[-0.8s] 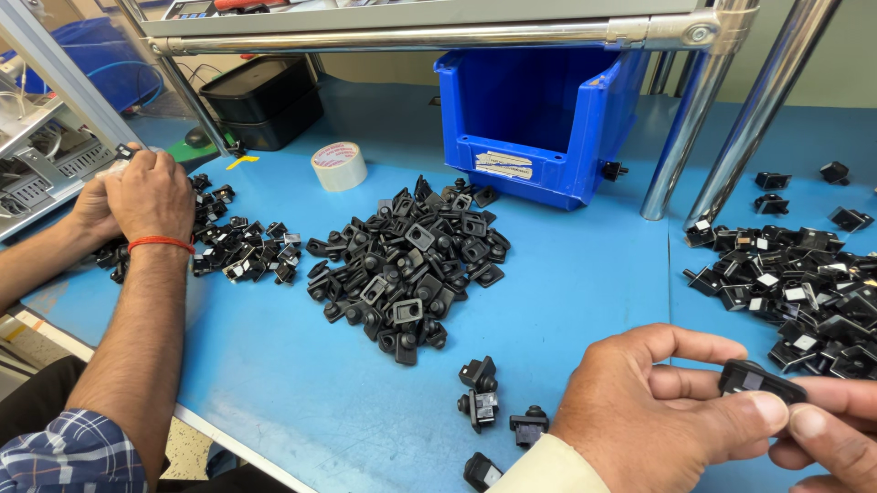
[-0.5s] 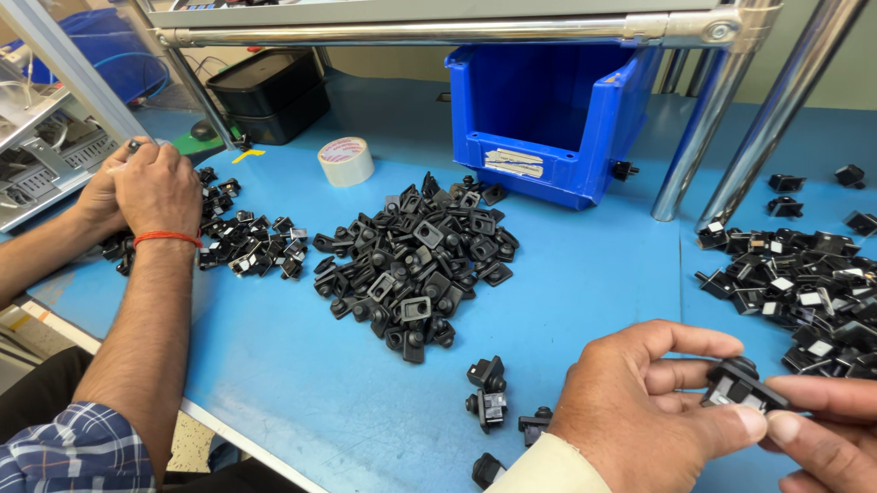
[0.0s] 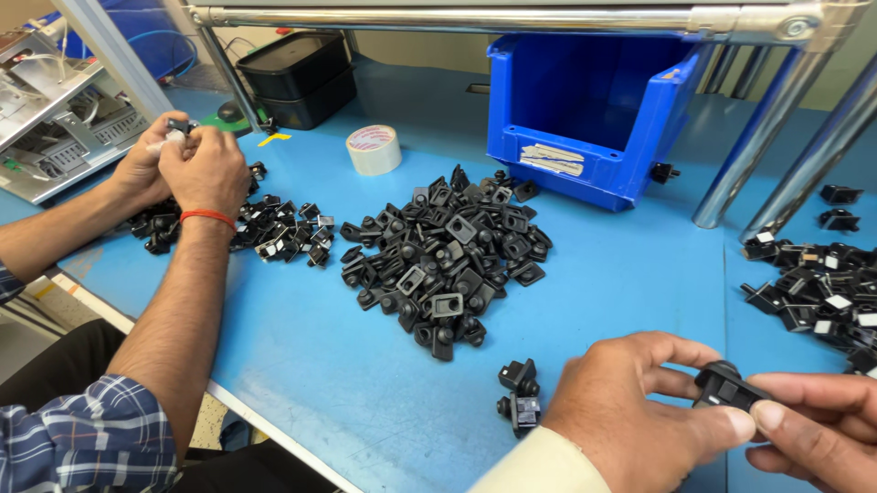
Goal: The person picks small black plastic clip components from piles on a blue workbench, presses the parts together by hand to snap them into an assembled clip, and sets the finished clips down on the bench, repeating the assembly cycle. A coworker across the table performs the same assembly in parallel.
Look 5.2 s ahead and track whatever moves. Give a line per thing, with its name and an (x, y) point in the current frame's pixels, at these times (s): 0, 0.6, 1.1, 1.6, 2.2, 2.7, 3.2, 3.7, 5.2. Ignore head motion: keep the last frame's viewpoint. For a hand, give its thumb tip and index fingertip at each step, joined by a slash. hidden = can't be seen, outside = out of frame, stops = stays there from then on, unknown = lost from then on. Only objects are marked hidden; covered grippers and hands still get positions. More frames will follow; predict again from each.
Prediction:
black clip with rubber cover: (730, 392) (678, 443) stops
black clip body with white label: hidden hidden (779, 297) (767, 365) (731, 407) (701, 382) (677, 365) (667, 373) (656, 353)
black rubber clip cover: hidden hidden hidden hidden hidden (648, 380) hidden hidden (641, 353)
left hand: (728, 420)/(699, 362) (589, 404)/(584, 377) (728, 448)/(718, 386) (702, 444)/(715, 424) (512, 252)/(524, 241) (624, 377)/(630, 351) (662, 382)/(628, 364) (648, 367)/(614, 351) (636, 365)/(622, 363)
right hand: (777, 413)/(770, 390) (808, 334)/(799, 301) (786, 315)/(766, 277) (755, 378)/(756, 348) (732, 429)/(739, 392) (700, 404)/(711, 372) (672, 383)/(681, 355) (667, 396)/(671, 355) (658, 363)/(657, 348)

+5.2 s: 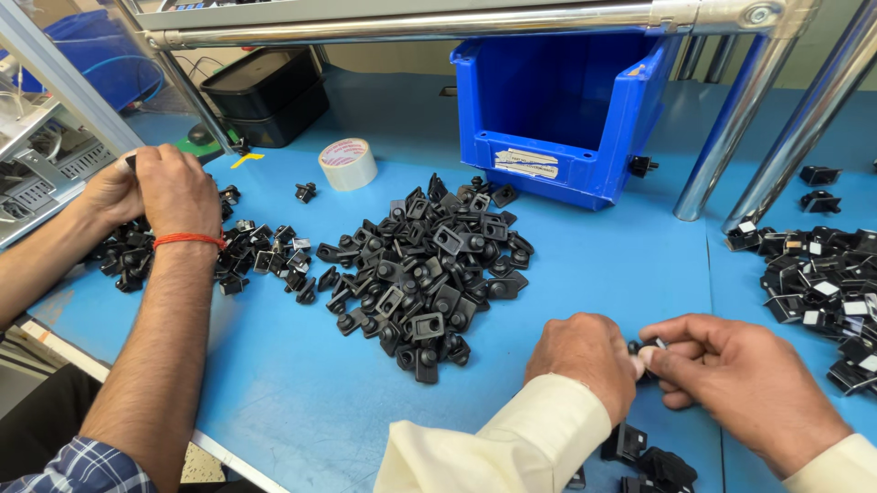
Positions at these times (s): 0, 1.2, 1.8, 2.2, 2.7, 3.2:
black clip body with white label: (650, 348) (643, 327) (653, 340) (657, 345) (662, 344) (683, 301)
black rubber clip cover: (634, 351) (643, 343) (647, 352) (650, 341) (652, 337) (678, 298)
left hand: (630, 364)/(617, 362) (658, 344)/(635, 325) (641, 328)/(631, 334) (646, 329)/(637, 334) (651, 333)/(637, 336) (681, 287)/(666, 293)
right hand: (653, 357)/(651, 341) (684, 340)/(667, 349) (680, 341)/(666, 353) (681, 338)/(660, 350) (684, 340)/(670, 346) (755, 315)/(720, 325)

